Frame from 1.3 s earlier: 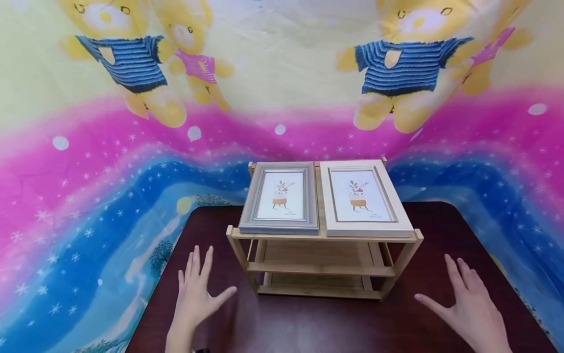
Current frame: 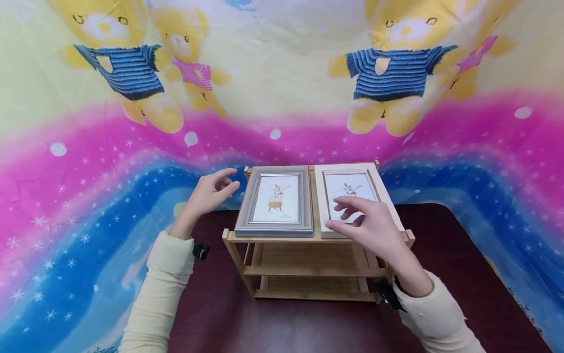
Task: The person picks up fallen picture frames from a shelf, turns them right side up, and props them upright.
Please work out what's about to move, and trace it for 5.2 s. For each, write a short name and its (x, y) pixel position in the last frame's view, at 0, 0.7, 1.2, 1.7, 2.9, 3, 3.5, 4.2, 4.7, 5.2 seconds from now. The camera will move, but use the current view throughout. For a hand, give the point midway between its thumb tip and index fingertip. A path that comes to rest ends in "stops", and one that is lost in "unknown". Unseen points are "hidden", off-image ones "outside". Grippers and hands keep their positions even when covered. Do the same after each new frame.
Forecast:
gray picture frame: (277, 200) (277, 201) (276, 200) (275, 199) (275, 187) (275, 186) (276, 184) (275, 179) (276, 173) (275, 172)
left hand: (241, 179) (253, 171) (258, 174) (253, 170) (242, 153) (242, 151) (242, 149) (241, 155) (238, 153) (236, 154)
right hand: (333, 214) (304, 224) (302, 222) (303, 219) (313, 210) (314, 207) (315, 191) (315, 182) (315, 173) (315, 171)

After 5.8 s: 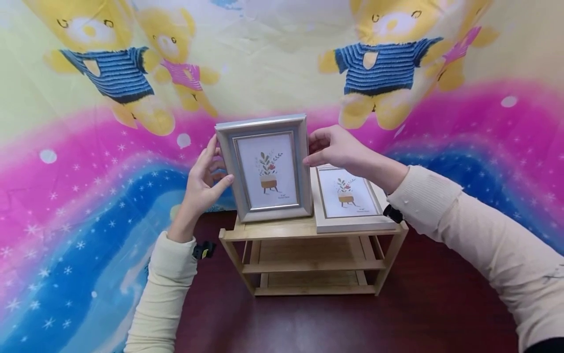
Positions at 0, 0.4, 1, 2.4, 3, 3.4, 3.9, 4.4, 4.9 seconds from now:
left hand: (227, 157) (226, 160) (228, 168) (241, 174) (253, 180) (256, 180) (257, 182) (259, 186) (265, 185)
right hand: (305, 157) (303, 152) (300, 146) (275, 123) (272, 127) (271, 126) (269, 125) (263, 135) (260, 142)

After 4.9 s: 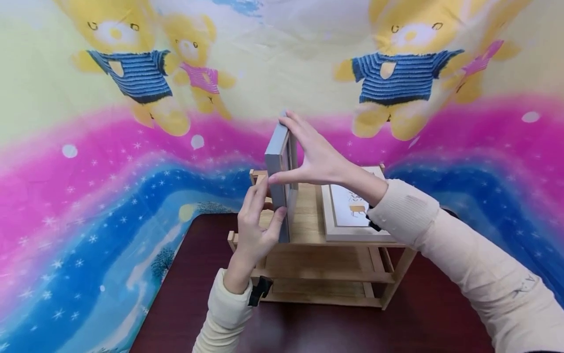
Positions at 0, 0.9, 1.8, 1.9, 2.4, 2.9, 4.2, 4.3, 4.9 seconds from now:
left hand: (279, 189) (282, 190) (268, 188) (267, 187) (265, 186) (263, 194) stops
right hand: (276, 146) (277, 146) (266, 147) (265, 148) (258, 151) (257, 152) (260, 128) (263, 125) (271, 120)

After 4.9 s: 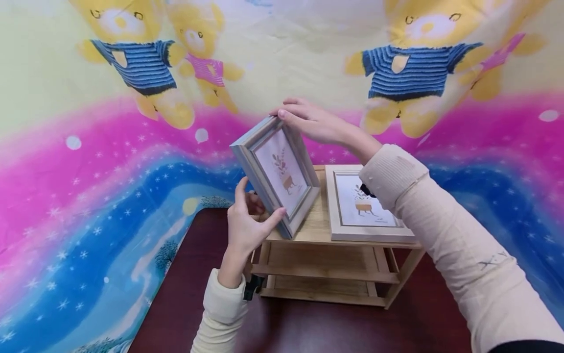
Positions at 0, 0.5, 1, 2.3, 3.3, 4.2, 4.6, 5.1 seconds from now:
left hand: (269, 192) (265, 192) (258, 188) (248, 177) (241, 179) (263, 208) (297, 222) (344, 229)
right hand: (278, 114) (284, 118) (293, 117) (309, 125) (310, 134) (376, 166) (397, 172) (401, 163)

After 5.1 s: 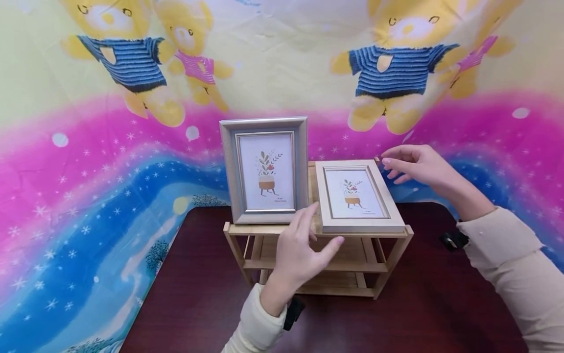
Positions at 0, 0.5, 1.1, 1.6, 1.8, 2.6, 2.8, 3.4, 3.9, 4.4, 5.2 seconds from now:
cream picture frame: (355, 194) (355, 194) (356, 194) (357, 189) (357, 186) (362, 176) (362, 175) (364, 169) stops
left hand: (333, 220) (340, 213) (337, 211) (338, 212) (338, 212) (341, 207) (340, 207) (339, 203) (336, 204) (338, 207) (347, 215)
right hand: (386, 158) (382, 158) (374, 162) (380, 150) (383, 143) (398, 127) (401, 126) (408, 121) (408, 120) (407, 118) (396, 113)

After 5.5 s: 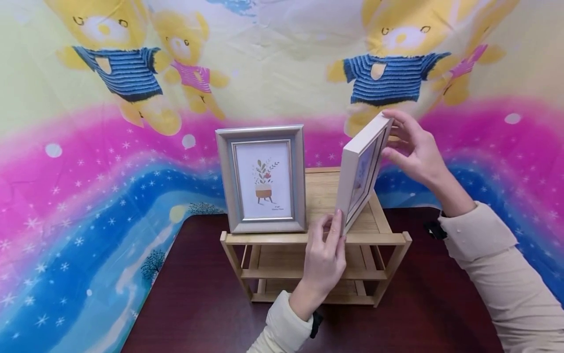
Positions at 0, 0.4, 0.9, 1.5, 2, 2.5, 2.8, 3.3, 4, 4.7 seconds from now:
left hand: (344, 223) (344, 223) (347, 224) (350, 224) (353, 224) (357, 207) (363, 201) (349, 200) (342, 201) (361, 209)
right hand: (384, 129) (374, 137) (375, 138) (367, 142) (367, 145) (375, 146) (376, 146) (370, 147) (362, 154) (356, 122)

